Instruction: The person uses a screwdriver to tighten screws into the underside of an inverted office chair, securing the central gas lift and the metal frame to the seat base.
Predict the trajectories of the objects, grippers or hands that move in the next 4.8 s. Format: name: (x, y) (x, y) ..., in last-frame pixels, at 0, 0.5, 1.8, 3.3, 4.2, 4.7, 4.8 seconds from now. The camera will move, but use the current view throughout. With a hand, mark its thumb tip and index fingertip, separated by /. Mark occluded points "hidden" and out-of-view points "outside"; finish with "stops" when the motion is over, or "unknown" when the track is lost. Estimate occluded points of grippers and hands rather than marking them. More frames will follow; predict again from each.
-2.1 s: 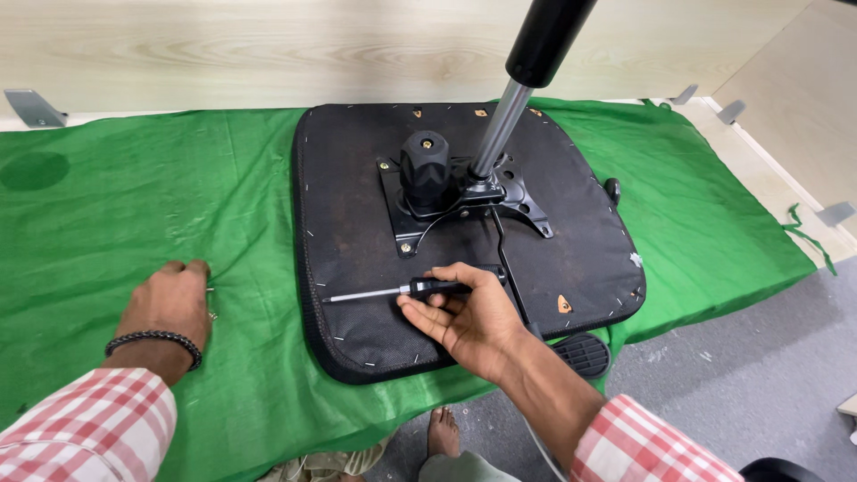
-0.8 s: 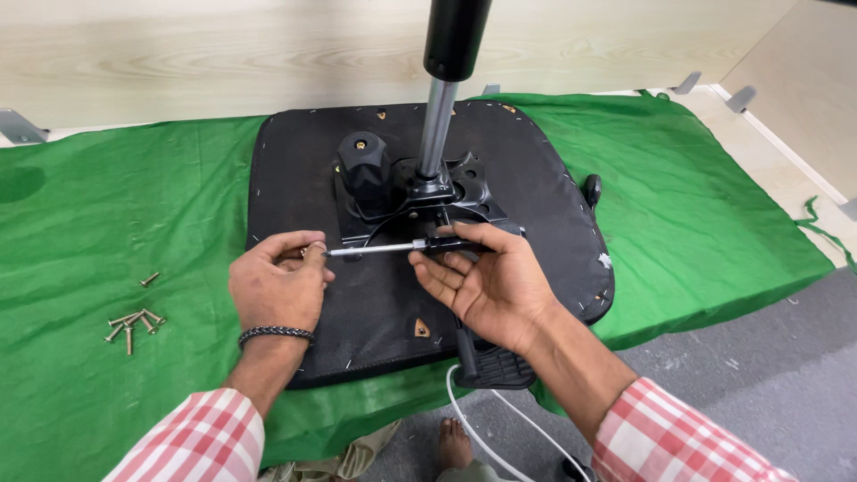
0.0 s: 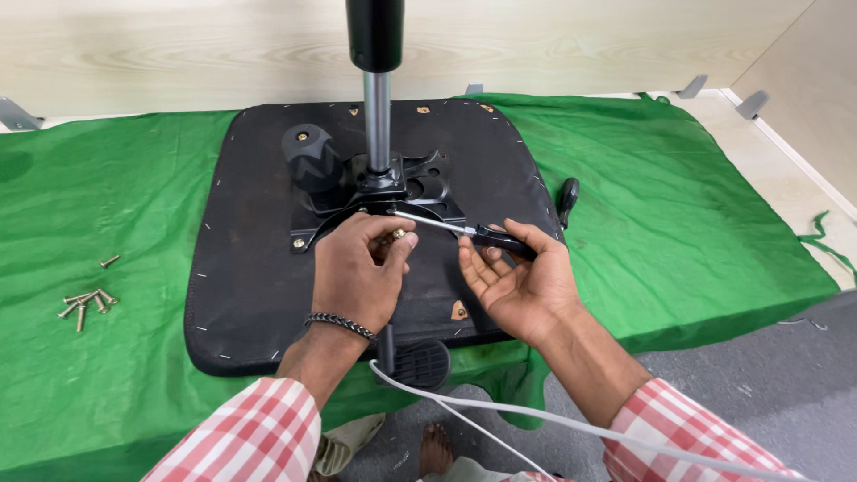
black-handled screwdriver: (474, 233) (493, 237) (485, 237) (480, 235) (493, 210) (493, 193) (491, 191)
small metal screw: (398, 234) (414, 264) (402, 288) hidden (393, 231) (403, 235) (405, 236)
left hand: (412, 237)/(412, 230) (422, 268)/(424, 262) (414, 296)/(395, 296) (322, 349)/(312, 358) (398, 233)/(395, 233) (406, 241)/(405, 235) (410, 242)/(407, 237)
right hand: (509, 222)/(499, 234) (515, 228)/(508, 241) (508, 227)/(501, 243) (496, 221)/(494, 237) (490, 195)/(498, 209) (479, 190)/(490, 188) (476, 192)/(488, 186)

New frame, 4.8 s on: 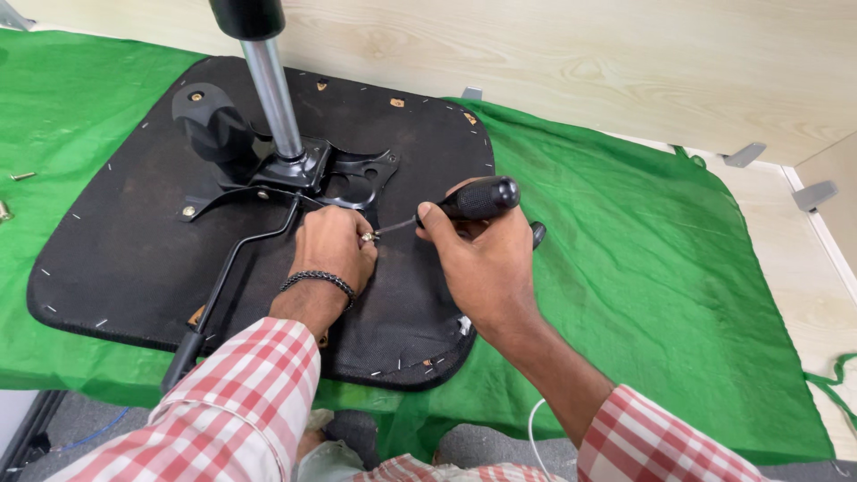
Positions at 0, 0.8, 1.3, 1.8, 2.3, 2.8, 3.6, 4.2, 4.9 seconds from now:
black-handled screwdriver: (445, 212) (430, 201) (429, 198) (426, 196) (425, 196) (408, 185) (409, 173) (398, 170) (386, 153)
small metal screw: (367, 237) (378, 240) (382, 240) (382, 244) (384, 242) (383, 246) hidden hidden hidden
left hand: (369, 245)/(369, 239) (379, 251)/(379, 241) (382, 252)/(376, 244) (382, 256)/(377, 244) (383, 256)/(378, 246) (389, 255)/(379, 252) (386, 237)/(386, 231) stops
right hand: (426, 209)/(444, 206) (410, 209)/(437, 192) (408, 205)/(432, 186) (406, 205)/(431, 189) (404, 206)/(427, 189) (385, 193)/(399, 194) (364, 186)/(397, 179) (369, 196)/(380, 184) (355, 188)/(388, 176)

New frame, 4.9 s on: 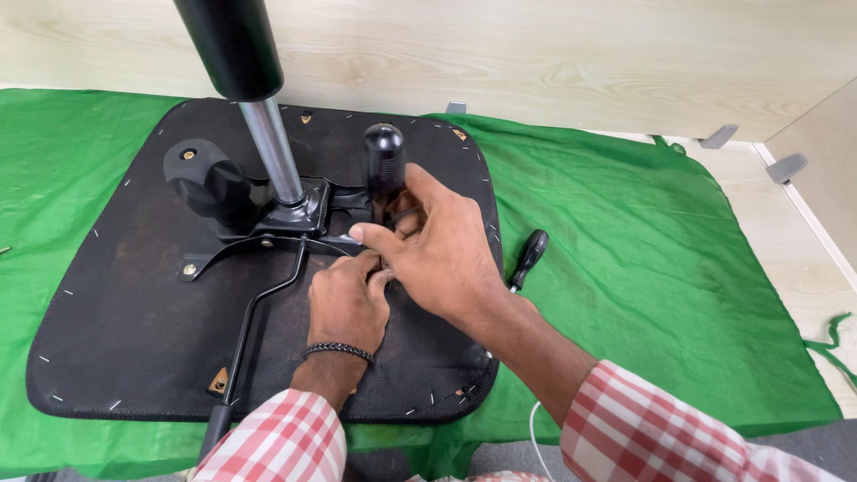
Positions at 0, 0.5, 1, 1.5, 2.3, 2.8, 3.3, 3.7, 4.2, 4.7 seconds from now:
black-handled screwdriver: (384, 190) (405, 209) (382, 209) (398, 215) (385, 197) (397, 218) (390, 210) (373, 213) (380, 207) (388, 214)
right hand: (357, 231)/(389, 213) (378, 236)/(381, 227) (358, 242)/(386, 234) (350, 218)/(403, 232) (359, 227)/(348, 199) (352, 239)/(393, 227) (365, 235)/(350, 218) (346, 245)/(352, 226) (369, 239)/(341, 208) (353, 246)/(378, 224)

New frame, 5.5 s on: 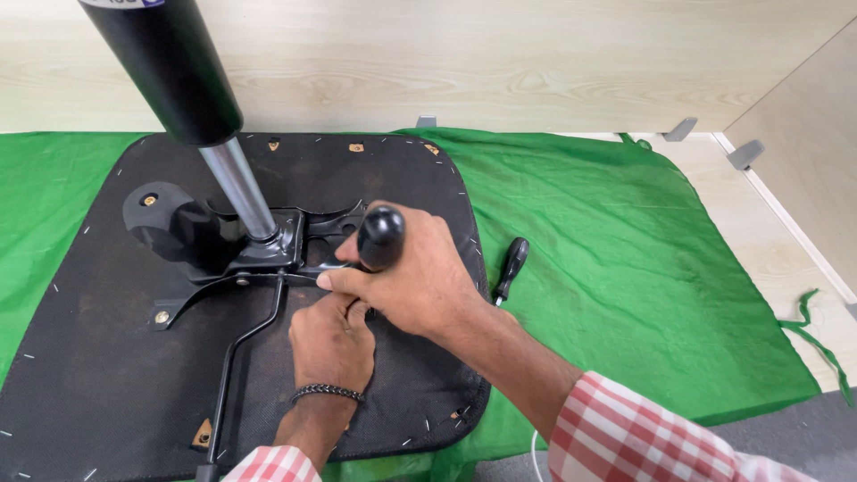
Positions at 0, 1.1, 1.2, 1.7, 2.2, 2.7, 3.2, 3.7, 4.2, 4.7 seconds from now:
black-handled screwdriver: (375, 260) (350, 239) (346, 235) (354, 228) (340, 240) (335, 237) (334, 230) (343, 219) (338, 227) (340, 238)
left hand: (363, 296)/(362, 301) (359, 295)/(362, 288) (360, 295)/(358, 288) (359, 291)/(362, 288) (358, 287)/(355, 298) (357, 291)/(357, 303) (359, 282)/(353, 284) (354, 285)/(356, 285) (353, 290)/(357, 286) (358, 296)/(357, 302)
right hand: (329, 282)/(354, 264) (334, 272)/(330, 239) (331, 277)/(347, 254) (351, 258)/(331, 229) (335, 276)/(349, 257) (331, 273)/(324, 243) (319, 271)/(342, 250) (327, 260)/(328, 238) (336, 265)/(331, 245) (329, 278)/(369, 253)

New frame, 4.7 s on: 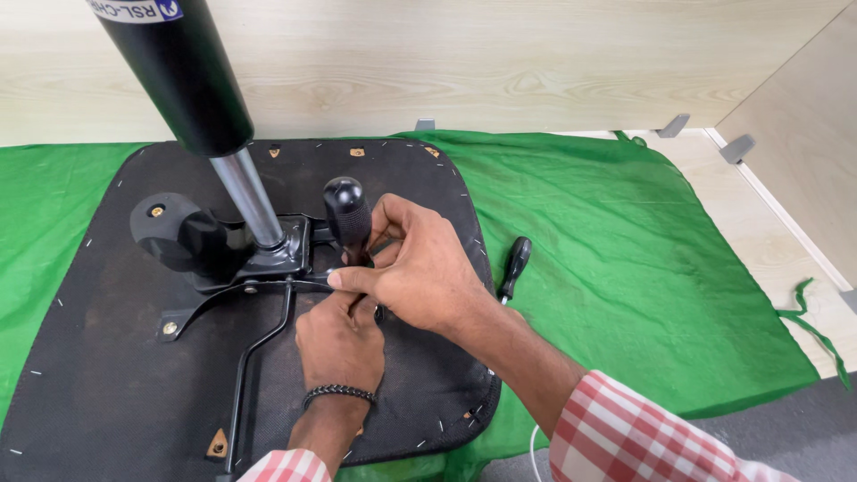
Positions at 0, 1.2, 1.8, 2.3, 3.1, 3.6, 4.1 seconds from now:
black-handled screwdriver: (354, 240) (351, 239) (331, 237) (335, 237) (340, 239) (353, 242) (356, 236)
left hand: (370, 297)/(369, 303) (374, 290)/(368, 294) (369, 289)/(366, 283) (367, 294)/(366, 296) (370, 292)/(367, 296) (364, 298)/(370, 298) (376, 289)/(372, 283)
right hand: (344, 280)/(382, 254) (332, 273)/(332, 256) (331, 276)/(339, 245) (336, 275)/(328, 249) (330, 274)/(339, 253) (333, 277)/(337, 244) (343, 274)/(350, 252)

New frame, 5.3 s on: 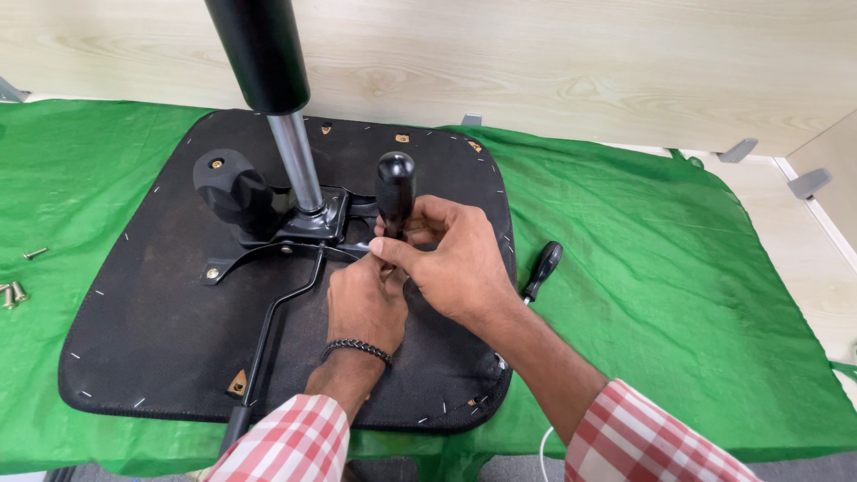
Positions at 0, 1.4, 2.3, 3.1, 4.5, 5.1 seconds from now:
black-handled screwdriver: (394, 214) (390, 222) (371, 220) (373, 216) (387, 216) (384, 215)
right hand: (378, 247)/(386, 234) (382, 252)/(398, 232) (362, 249)/(351, 227) (368, 250)/(370, 237) (374, 246)/(374, 229) (383, 247)/(369, 219)

